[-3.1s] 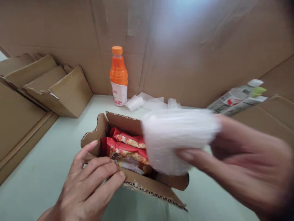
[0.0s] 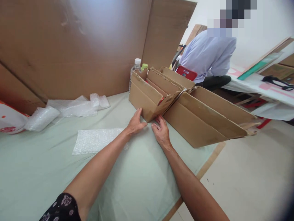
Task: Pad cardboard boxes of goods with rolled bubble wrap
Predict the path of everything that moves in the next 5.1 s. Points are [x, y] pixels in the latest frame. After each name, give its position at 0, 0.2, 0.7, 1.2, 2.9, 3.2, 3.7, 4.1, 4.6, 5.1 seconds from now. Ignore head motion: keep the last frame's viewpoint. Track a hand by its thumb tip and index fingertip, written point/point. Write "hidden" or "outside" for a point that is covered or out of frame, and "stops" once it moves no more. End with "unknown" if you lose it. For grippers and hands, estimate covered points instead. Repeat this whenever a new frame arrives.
cardboard box of red snack packets: [153, 95] [145, 94] stops
cardboard box of purple-edged tissue packs: outside outside outside outside [44, 154] [44, 157] [36, 155] [25, 139] [22, 130] [22, 130]
bubble wrap sheet: [97, 141] [97, 141] [97, 141] [40, 122] hidden [121, 150] [109, 178] [109, 178] [96, 187] [110, 177]
left hand: [147, 125]/[143, 108] [147, 128]/[146, 112] [98, 202]/[104, 181] unknown
right hand: [150, 123]/[155, 114] [152, 123]/[155, 115] [131, 132]/[132, 128] [69, 115]/[72, 110] [94, 111]/[98, 112] [134, 147]/[142, 147] [116, 153]/[122, 141] [71, 138]/[77, 133] [95, 171]/[89, 162] [131, 159]/[127, 148]

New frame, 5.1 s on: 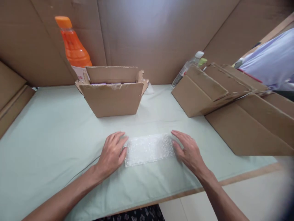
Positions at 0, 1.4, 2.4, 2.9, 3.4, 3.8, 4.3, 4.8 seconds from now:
cardboard box of purple-edged tissue packs: [113, 93] [116, 94] [116, 98] [116, 98] [116, 98] [116, 98] [108, 104] [174, 122]
bubble wrap sheet: [149, 149] [123, 142] [114, 101] [112, 90] [112, 84] [110, 86] stops
left hand: [124, 148]/[129, 140] [98, 112]/[94, 102] [71, 106]/[56, 87] [93, 89]/[94, 88] [100, 75]/[98, 75] [86, 114]/[80, 104] [93, 116]/[88, 113] [153, 131]/[147, 122]
right hand: [175, 141]/[171, 133] [134, 109]/[136, 101] [145, 96]/[147, 86] [131, 90]/[133, 88] [133, 83]/[132, 88] [161, 98]/[164, 94] [126, 112]/[130, 102] [194, 141]/[197, 133]

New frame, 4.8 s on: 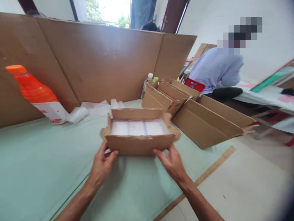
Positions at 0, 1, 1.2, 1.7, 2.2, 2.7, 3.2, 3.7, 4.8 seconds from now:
cardboard box of purple-edged tissue packs: [139, 134] [170, 131] stops
cardboard box with white carton: outside outside outside hidden hidden outside [46, 122] [47, 119] [50, 118]
left hand: [118, 149]/[115, 140] [161, 185]/[165, 173] [133, 213]/[138, 199] unknown

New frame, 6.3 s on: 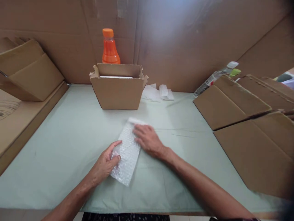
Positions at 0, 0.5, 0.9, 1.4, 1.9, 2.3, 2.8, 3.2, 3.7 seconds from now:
bubble wrap strip: [129, 152] [130, 154] [137, 161] [139, 140] [139, 138] [139, 139] [138, 140] [138, 139] [136, 138]
left hand: [122, 156]/[121, 142] [119, 166]/[121, 153] [128, 180]/[133, 171] [128, 153]/[126, 141] [122, 157]/[134, 152] [124, 156]/[134, 153] [129, 152]/[135, 145] [130, 157]/[136, 146] [126, 144]/[125, 135]
right hand: [136, 139]/[132, 133] [145, 122]/[144, 117] [147, 127]/[142, 119] [148, 150]/[143, 137] [149, 149]/[148, 135] [150, 142]/[146, 135] [147, 159]/[144, 149] [143, 156]/[138, 153] [141, 149]/[137, 144]

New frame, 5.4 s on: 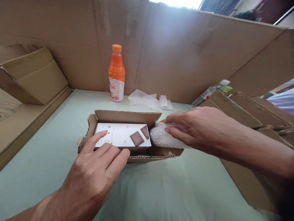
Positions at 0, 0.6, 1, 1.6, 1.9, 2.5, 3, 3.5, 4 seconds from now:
cardboard box with white carton: [129, 136] [125, 135] [127, 136] [127, 131] [187, 143] [205, 118] [186, 113] stops
bubble wrap strip: [164, 135] [155, 131] [154, 131] [154, 131] hidden hidden hidden hidden hidden
left hand: [115, 159]/[129, 156] [116, 152]/[127, 147] [100, 165]/[107, 157] [117, 149]/[110, 136] [161, 147]/[160, 135] [187, 135]/[186, 123] [191, 145]/[193, 133] [137, 177]/[140, 173] [17, 59]/[16, 67]
right hand: [168, 125]/[174, 131] [155, 130]/[151, 130] [177, 128]/[171, 126] [158, 151]/[159, 138] [206, 165]/[209, 164] [201, 150]/[206, 140] [203, 149]/[201, 143] [148, 161]/[144, 147] [120, 160]/[114, 151]

